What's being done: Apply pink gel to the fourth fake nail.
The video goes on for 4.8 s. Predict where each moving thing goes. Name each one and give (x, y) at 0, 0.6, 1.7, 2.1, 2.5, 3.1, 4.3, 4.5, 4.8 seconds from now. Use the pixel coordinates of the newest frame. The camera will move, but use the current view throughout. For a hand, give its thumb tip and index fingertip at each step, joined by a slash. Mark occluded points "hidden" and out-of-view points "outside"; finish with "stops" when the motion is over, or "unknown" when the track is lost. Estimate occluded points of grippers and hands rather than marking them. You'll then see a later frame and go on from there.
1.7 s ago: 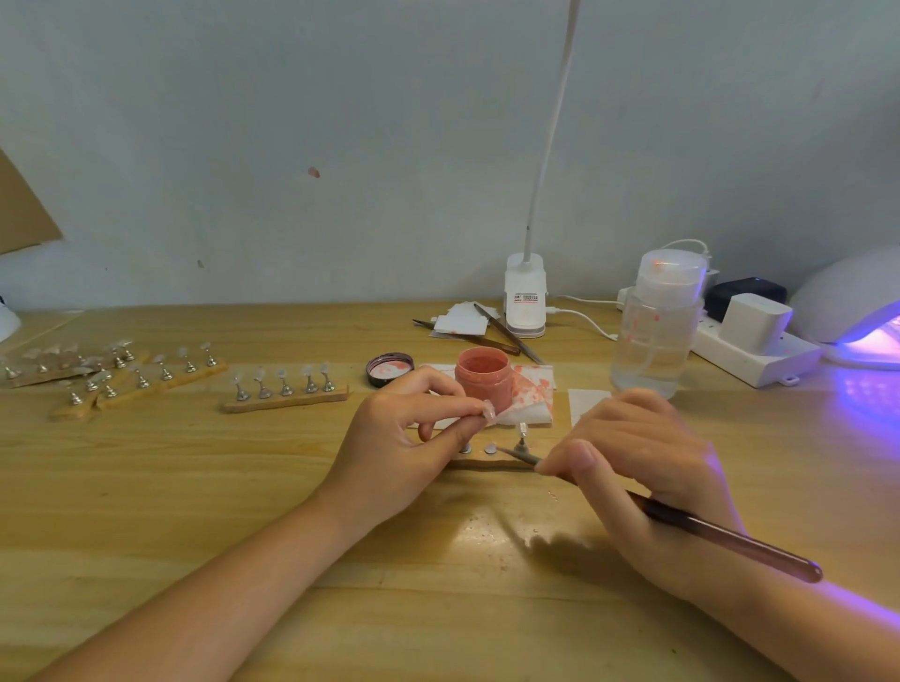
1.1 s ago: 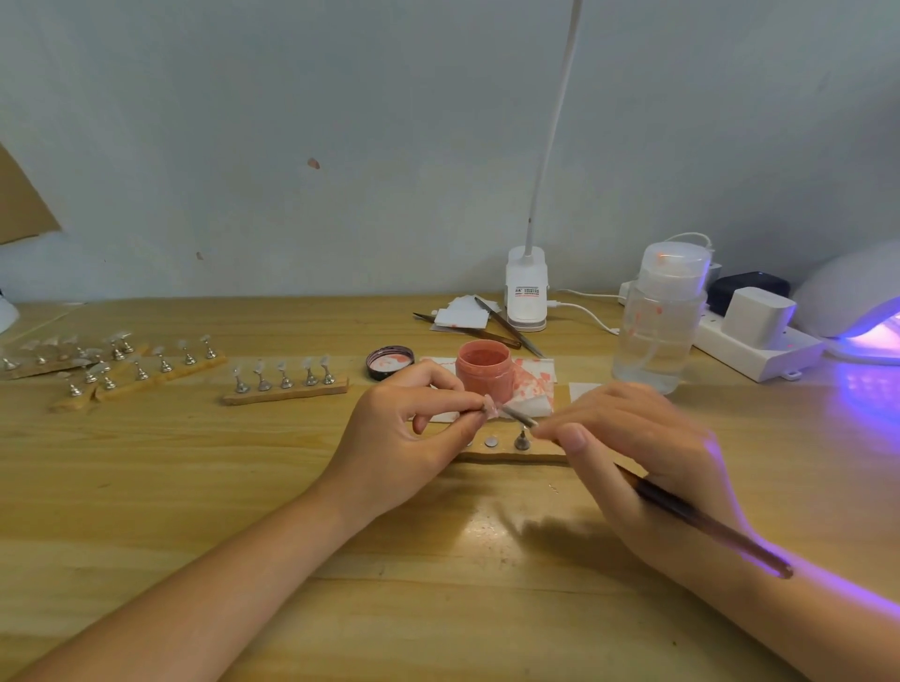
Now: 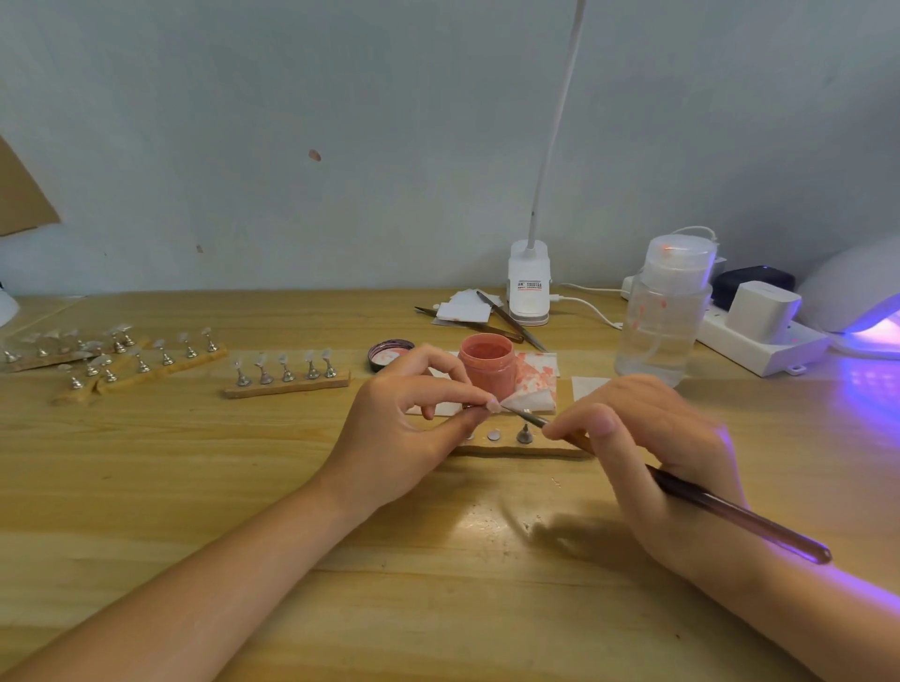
brown-handled nail brush: (665, 481) (665, 482) (670, 489) (632, 473) (620, 478) (626, 482) (640, 482) (630, 477) (639, 487)
left hand: (490, 413)/(505, 387) (495, 411)/(496, 404) (493, 411)/(493, 404) (489, 399)/(485, 397) stops
right hand: (600, 395)/(551, 425) (605, 395)/(538, 431) (595, 401)/(534, 443) (550, 418)/(541, 380) (540, 421)/(518, 427) (550, 411)/(518, 428) (560, 406)/(521, 433) (555, 409)/(520, 428) (560, 408)/(521, 441)

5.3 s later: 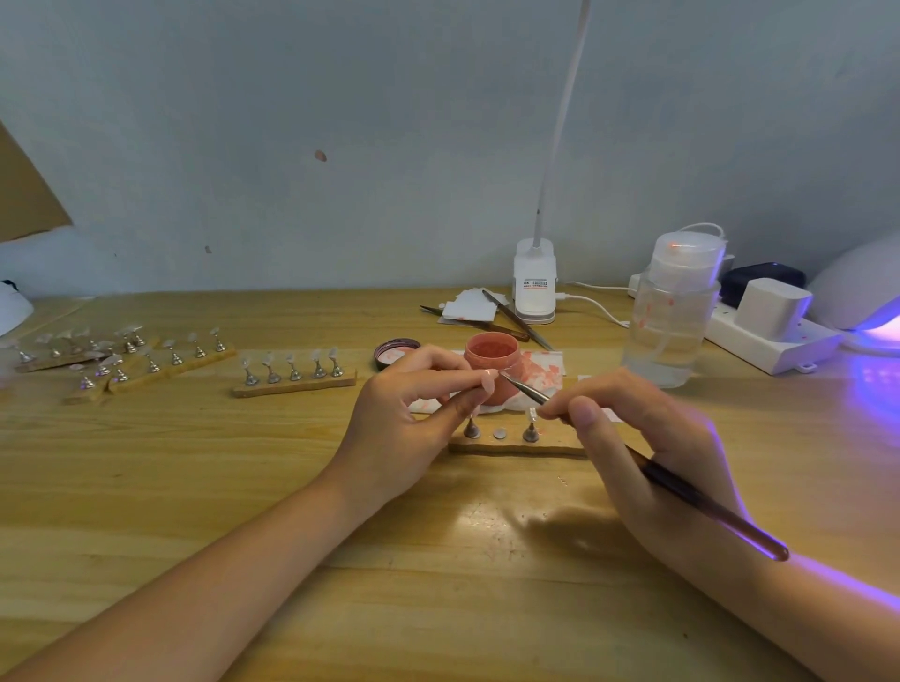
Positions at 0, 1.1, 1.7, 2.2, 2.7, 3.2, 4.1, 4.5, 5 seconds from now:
brown-handled nail brush: (644, 465) (665, 431) (656, 424) (589, 433) (598, 439) (598, 449) (546, 268) (505, 292) (567, 252)
fake nail on metal stand: (488, 381) (500, 397) (499, 417) stops
fake nail on metal stand: (530, 427) (530, 427) (530, 427) (530, 427) (545, 412) (533, 411) (486, 360) stops
left hand: (489, 391)/(503, 357) (509, 402)/(513, 399) (513, 427)/(510, 373) (526, 442)/(519, 373) (541, 444)/(528, 378) (535, 425)/(531, 405) (485, 377)/(499, 358) stops
right hand: (577, 396)/(543, 404) (621, 359)/(591, 367) (623, 357)/(571, 376) (525, 426)/(536, 402) (528, 422)/(541, 399) (515, 409)/(522, 397) (481, 261)/(504, 296) (446, 299)/(495, 319) (516, 219)/(542, 266)

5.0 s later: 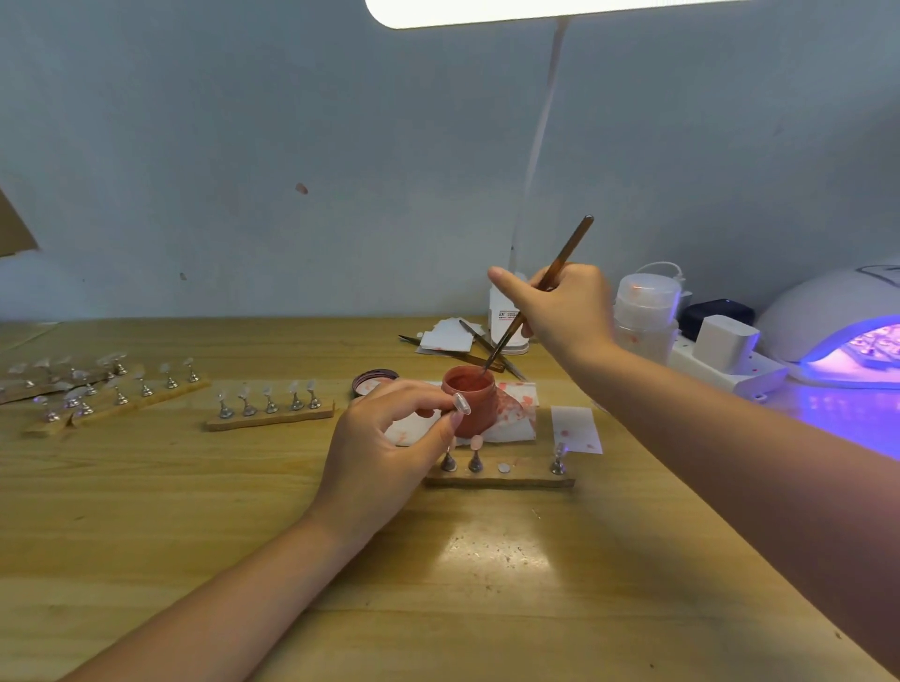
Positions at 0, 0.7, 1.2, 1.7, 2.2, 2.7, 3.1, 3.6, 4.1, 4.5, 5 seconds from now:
brown-handled nail brush: (539, 293) (556, 301) (558, 307) (622, 325) (674, 478) (649, 506) (631, 493) (634, 492) (654, 503) (626, 500) (620, 500)
fake nail on metal stand: (461, 404) (462, 404) (464, 405) (470, 412) (484, 422) stops
left hand: (459, 414)/(474, 402) (459, 417)/(472, 399) (459, 417)/(475, 400) (462, 422)/(480, 407) (481, 432)/(498, 413) (477, 431)/(492, 415) stops
right hand: (491, 260)/(516, 304) (516, 262)/(536, 308) (520, 268)/(534, 311) (603, 284)/(559, 293) (619, 402)/(570, 434) (590, 422)/(530, 446) (583, 423)/(533, 434) (585, 419)/(532, 432) (594, 419)/(538, 446) (570, 428)/(520, 443) (538, 401)/(515, 457)

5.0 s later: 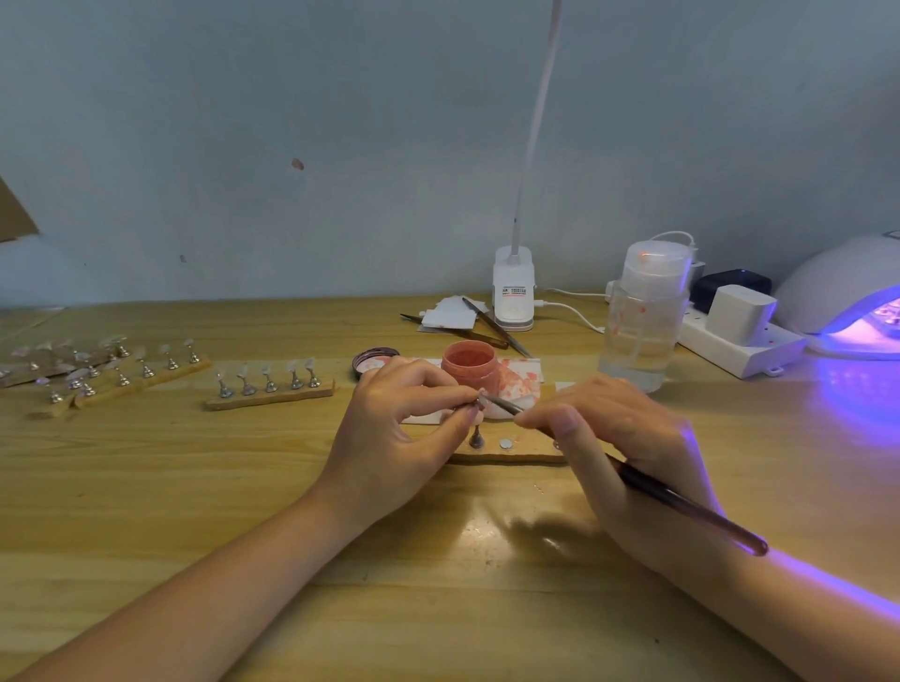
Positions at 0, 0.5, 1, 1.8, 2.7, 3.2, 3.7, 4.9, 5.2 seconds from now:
brown-handled nail brush: (624, 472) (634, 478) (633, 478) (616, 473) (645, 459) (633, 474) (655, 468) (640, 475) (644, 474)
left hand: (478, 407)/(489, 391) (477, 405)/(487, 391) (478, 404)/(488, 388) (476, 405)/(486, 386) (477, 402)/(479, 386) (479, 401)/(481, 386) (477, 397)/(479, 374) (474, 401)/(490, 388) (474, 401)/(491, 385)
right hand: (538, 371)/(515, 431) (521, 395)/(505, 412) (553, 401)/(500, 426) (549, 396)/(509, 416) (600, 382)/(534, 403) (570, 389)/(514, 418) (609, 383)/(538, 418) (571, 389)/(518, 420) (567, 391)/(523, 443)

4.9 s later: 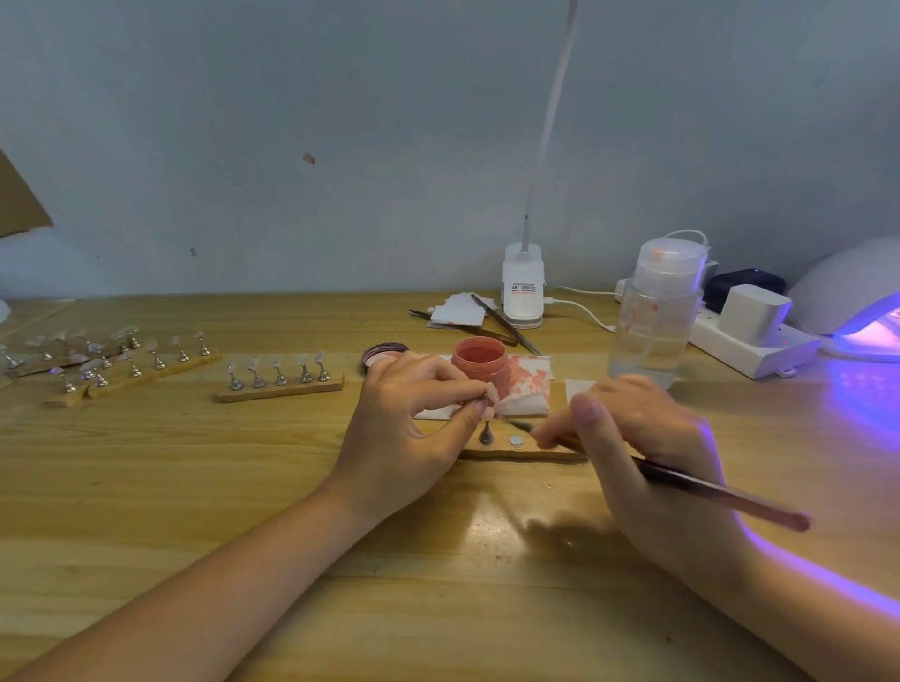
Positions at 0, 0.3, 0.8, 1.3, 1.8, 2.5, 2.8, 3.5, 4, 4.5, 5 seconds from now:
brown-handled nail brush: (655, 472) (659, 472) (619, 440) (599, 438) (592, 422) (642, 420) (638, 424) (600, 436) (621, 274) (524, 277) (506, 298)
fake nail on metal stand: (491, 394) (490, 393) (504, 412) (516, 422) (522, 418) (515, 432) stops
fake nail on metal stand: (575, 433) (575, 433) (575, 433) (575, 433) (575, 433) (575, 433) (576, 428) (523, 409) (473, 374) (462, 367) (461, 367)
left hand: (486, 397)/(501, 384) (485, 397)/(503, 382) (501, 423)/(513, 405) (512, 436)/(527, 414) (538, 453)/(520, 365) (519, 453)/(509, 383) (518, 456)/(511, 389) (528, 432)/(520, 406) (482, 384)/(490, 366) (472, 382)/(478, 363) (469, 380)/(477, 365)
right hand: (586, 386)/(530, 416) (583, 387)/(535, 440) (536, 410)/(522, 385) (498, 442)/(524, 396) (516, 419)/(534, 392) (565, 430)/(577, 392) (564, 430)/(577, 404) (513, 441)/(530, 398) (584, 224)/(519, 249) (457, 286)/(488, 307) (439, 317)/(484, 326)

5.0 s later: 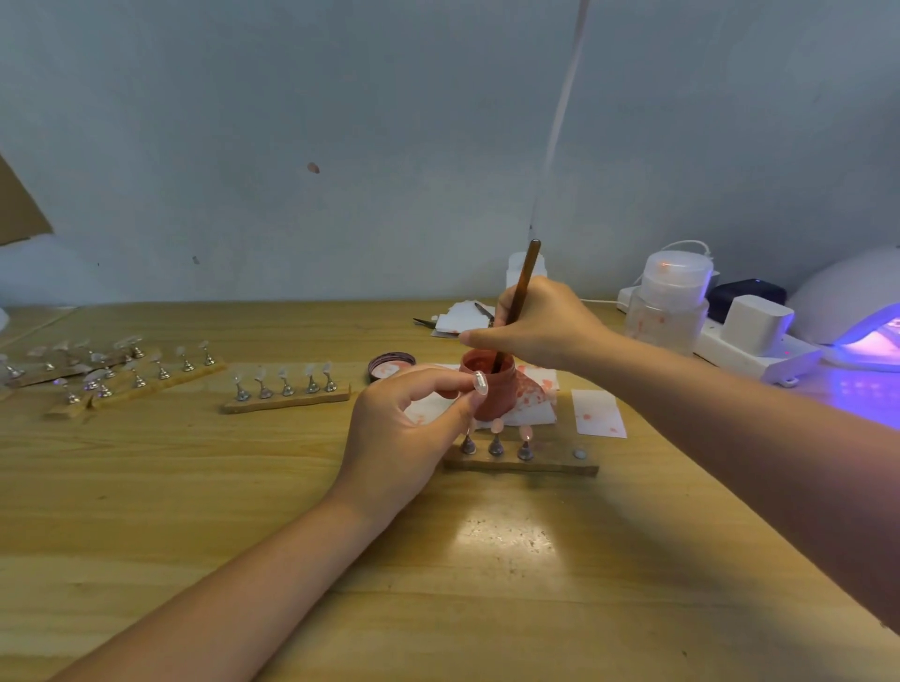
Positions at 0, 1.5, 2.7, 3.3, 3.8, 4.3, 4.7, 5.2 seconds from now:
brown-handled nail brush: (515, 309) (663, 349) (670, 463) (646, 452) (663, 450) (680, 447) (655, 464) (656, 475)
fake nail on metal stand: (480, 384) (486, 387) (499, 396) stops
left hand: (480, 392)/(488, 377) (483, 397)/(496, 379) (493, 400)/(506, 378) (490, 406)/(503, 377) (489, 406)/(505, 383) (491, 405)/(506, 385) (493, 403)/(496, 391) (495, 407)/(498, 387)
right hand: (448, 328)/(492, 338) (588, 303)/(567, 319) (590, 378)/(534, 408) (568, 368)/(518, 396) unknown

